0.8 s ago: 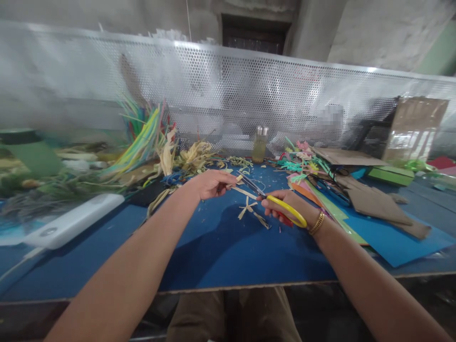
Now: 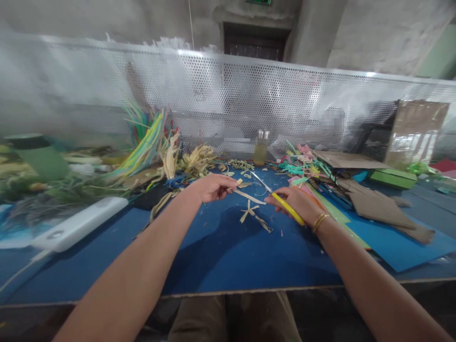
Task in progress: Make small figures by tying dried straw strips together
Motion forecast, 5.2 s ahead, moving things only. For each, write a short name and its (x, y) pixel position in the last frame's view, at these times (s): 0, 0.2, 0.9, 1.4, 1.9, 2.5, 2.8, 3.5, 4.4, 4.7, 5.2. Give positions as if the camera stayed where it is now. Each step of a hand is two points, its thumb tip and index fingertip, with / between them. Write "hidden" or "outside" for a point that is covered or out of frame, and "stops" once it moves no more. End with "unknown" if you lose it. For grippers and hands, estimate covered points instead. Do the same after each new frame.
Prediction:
scissors with yellow and red handles: (276, 198) (280, 200) (289, 207) stops
small tied straw figure: (252, 213) (252, 213) (243, 189) (251, 166) (245, 175) (248, 193) (249, 193) (242, 183) (243, 170) stops
short straw piece: (239, 181) (238, 179) (234, 167) (244, 179) (243, 173) (243, 177) (245, 178) hidden hidden hidden hidden
left hand: (239, 185)/(237, 185) (240, 184)/(237, 182) (235, 172)/(231, 171) (246, 183)/(244, 181) (246, 176)/(242, 175) (244, 182)/(241, 180) (242, 181)/(238, 173) (246, 185)/(244, 188) (249, 174)/(250, 171) (248, 172)/(248, 170) (247, 172)/(243, 176)
right hand: (265, 202)/(270, 202) (279, 201)/(285, 196) (249, 196)/(250, 194) (247, 172)/(253, 173) (245, 177)/(249, 177) (243, 182)/(243, 181) (249, 179)/(250, 181) (249, 172)/(249, 174) stops

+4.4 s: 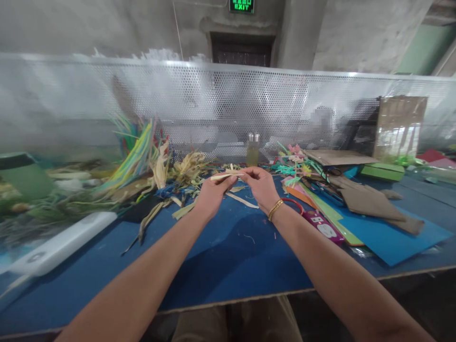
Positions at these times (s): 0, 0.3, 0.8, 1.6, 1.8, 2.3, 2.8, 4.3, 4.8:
small tied straw figure: (231, 175) (231, 173) (231, 174) (235, 182) (237, 185) (239, 185) (237, 185) (237, 197) (238, 200)
left hand: (237, 179)/(239, 175) (236, 176)/(237, 175) (235, 177)/(233, 181) (238, 182)/(236, 186) (241, 186)/(238, 188) (244, 187)/(241, 189) (242, 182)/(238, 187) (240, 188)/(236, 189) (241, 194)/(237, 195)
right hand: (239, 174)/(240, 175) (238, 173)/(239, 175) (238, 174)/(239, 178) (243, 183)/(238, 175) (244, 185)/(239, 179) (245, 183)/(246, 184) (243, 182)/(243, 181) (240, 188)/(242, 190) (238, 190)/(241, 193)

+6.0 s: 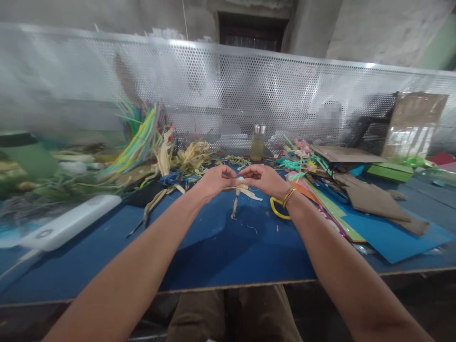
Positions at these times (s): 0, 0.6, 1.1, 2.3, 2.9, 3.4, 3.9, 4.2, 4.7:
small tied straw figure: (239, 191) (235, 198) (238, 197) (238, 198) (243, 196) (239, 209) (236, 200) (235, 203) (237, 249)
left hand: (245, 185)/(235, 178) (244, 192)/(234, 182) (244, 187)/(241, 187) (245, 194)/(241, 192) (251, 188)/(245, 187) (247, 203)/(241, 205) (240, 194)/(235, 194) (241, 197)/(237, 196) (244, 244)/(246, 238)
right hand: (242, 183)/(239, 178) (241, 190)/(241, 190) (243, 187)/(243, 189) (244, 189)/(243, 190) (248, 185)/(247, 187) (244, 202)/(243, 202) (253, 171)/(254, 174) (251, 175)/(252, 178) (206, 189)/(206, 188)

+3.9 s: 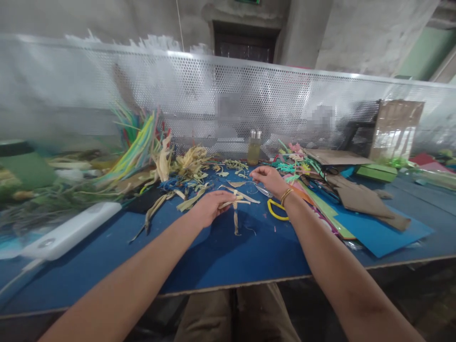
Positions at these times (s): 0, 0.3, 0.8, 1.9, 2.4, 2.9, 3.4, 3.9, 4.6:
small tied straw figure: (235, 203) (235, 206) (239, 249) (226, 187) (222, 188) (216, 187) (219, 189) (224, 188) (225, 188)
thin straw strand: hidden hidden (204, 189) (226, 173) (239, 170) (243, 167) (240, 174) (228, 180) (230, 179)
left hand: (239, 197)/(234, 198) (240, 200)/(236, 199) (245, 243)/(246, 238) (225, 180)/(223, 180) (224, 181)/(219, 181) (223, 180)/(219, 179) (224, 185)/(220, 185) (228, 186)/(226, 187) (223, 176)/(226, 182)
right hand: (250, 174)/(251, 177) (248, 179)/(249, 181) (206, 193)/(205, 192) (231, 173)/(229, 171) (246, 165)/(242, 164) (247, 166)/(246, 167) (244, 175)/(244, 178) (228, 181)/(227, 183) (230, 180)/(231, 182)

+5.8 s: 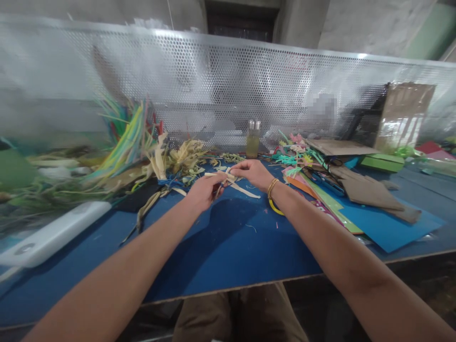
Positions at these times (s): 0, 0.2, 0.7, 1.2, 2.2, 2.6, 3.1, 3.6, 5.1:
small tied straw figure: (223, 179) (221, 178) (223, 179) (220, 175) (220, 176) (215, 173) (205, 169) (218, 177) (219, 178)
left hand: (229, 176)/(226, 178) (227, 175)/(224, 176) (231, 178)/(228, 180) (225, 174)/(221, 174) (222, 175)/(221, 175) (216, 170)/(219, 168) (207, 168)/(206, 165) (219, 174)/(223, 171) (219, 176)/(218, 174)
right hand: (230, 173)/(230, 173) (229, 175)/(231, 176) (230, 179)/(233, 181) (234, 171)/(234, 173) (232, 173)/(232, 174) (234, 172)/(236, 173) (240, 168)/(239, 169) (233, 172)/(233, 173) (231, 172)/(233, 175)

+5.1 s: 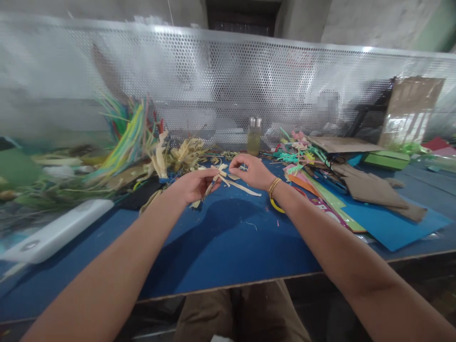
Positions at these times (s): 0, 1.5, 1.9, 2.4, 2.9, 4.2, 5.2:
left hand: (219, 174)/(218, 172) (228, 189)/(226, 188) (228, 180)/(226, 181) (221, 172)/(218, 175) (228, 184)/(226, 185) (224, 171)/(221, 173) (227, 178)/(223, 180)

